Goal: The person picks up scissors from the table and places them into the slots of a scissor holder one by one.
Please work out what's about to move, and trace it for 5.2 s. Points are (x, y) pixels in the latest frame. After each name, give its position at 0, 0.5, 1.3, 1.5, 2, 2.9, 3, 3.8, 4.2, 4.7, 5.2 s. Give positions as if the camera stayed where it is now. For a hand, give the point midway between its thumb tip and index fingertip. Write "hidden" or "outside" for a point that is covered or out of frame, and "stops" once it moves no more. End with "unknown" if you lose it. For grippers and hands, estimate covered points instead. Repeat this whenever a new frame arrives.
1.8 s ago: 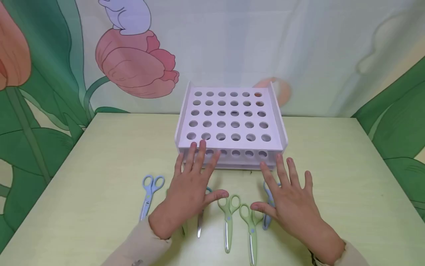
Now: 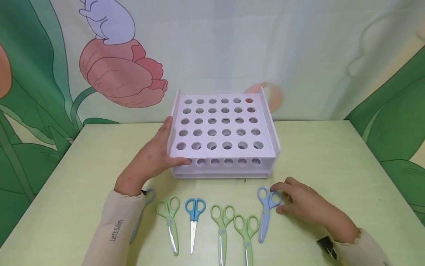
light blue scissors: (266, 211) (270, 212) (280, 189) (281, 179) (287, 140) (264, 135) (263, 136) (258, 143) stops
right hand: (268, 196) (274, 196) (282, 168) (284, 161) (294, 130) (268, 127) (267, 128) (260, 136) (263, 133) (256, 157) (253, 189)

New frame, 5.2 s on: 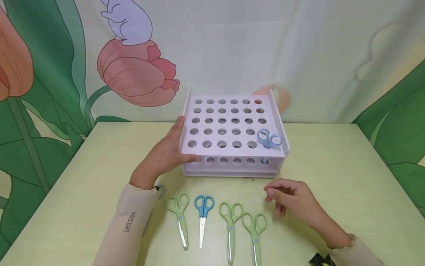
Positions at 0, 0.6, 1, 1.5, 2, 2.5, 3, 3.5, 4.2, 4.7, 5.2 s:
light green scissors: (256, 239) (256, 239) (256, 239) (261, 233) (262, 232) (269, 206) (270, 177) (266, 160) (248, 131) (244, 131) (239, 137)
right hand: (261, 188) (254, 209) (258, 216) (262, 214) (267, 214) (274, 185) (276, 162) (274, 148) (259, 124) (251, 126) (243, 134)

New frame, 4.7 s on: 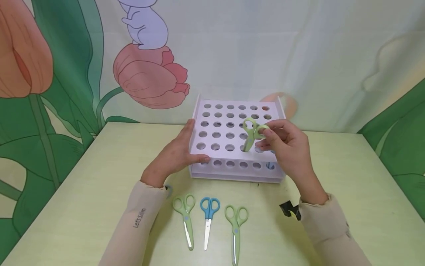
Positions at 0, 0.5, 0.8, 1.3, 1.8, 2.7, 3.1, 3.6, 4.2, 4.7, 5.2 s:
light green scissors: (252, 135) (248, 140) (246, 143) (245, 146) stops
light green scissors: (236, 231) (236, 231) (236, 231) (236, 231) (236, 231) (236, 231) (236, 231) (236, 230) (238, 219) (241, 203) (243, 177)
right hand: (260, 130) (251, 138) (250, 141) (248, 143) (250, 142) (244, 187) (236, 201) (238, 207) (244, 201) (245, 182) (248, 165)

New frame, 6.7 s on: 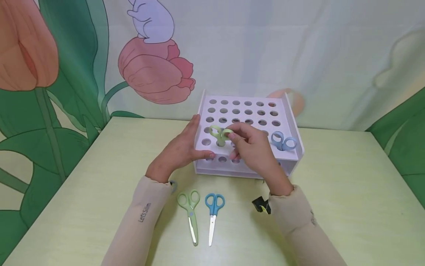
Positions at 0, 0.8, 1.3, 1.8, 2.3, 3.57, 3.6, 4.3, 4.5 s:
teal-handled scissors with metal blades: (213, 215) (213, 215) (213, 215) (213, 215) (213, 215) (214, 216) (214, 216) (225, 194) (230, 183)
right hand: (226, 133) (224, 137) (227, 134) (228, 147) (226, 177) (222, 198) (222, 198) (229, 174) (234, 165)

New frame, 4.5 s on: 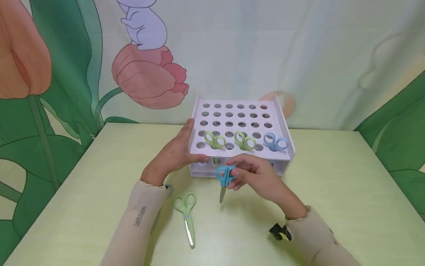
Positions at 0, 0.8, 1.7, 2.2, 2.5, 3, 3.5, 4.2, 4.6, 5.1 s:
teal-handled scissors with metal blades: (224, 184) (266, 118) (278, 127) (272, 131) stops
right hand: (228, 166) (279, 109) (282, 116) (273, 124) (272, 125) (273, 123) (277, 114) (240, 137) (210, 166) (198, 180)

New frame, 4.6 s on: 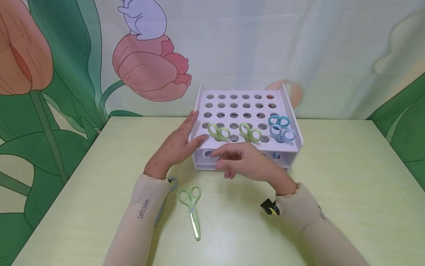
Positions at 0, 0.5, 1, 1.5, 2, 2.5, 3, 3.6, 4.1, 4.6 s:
light green scissors: (193, 209) (193, 209) (193, 209) (191, 217) (197, 203) (201, 195) (203, 192) (207, 181) (218, 157) (244, 128)
right hand: (214, 160) (202, 175) (197, 187) (201, 199) (206, 189) (205, 177) (206, 169) (211, 162) (226, 143) (258, 117)

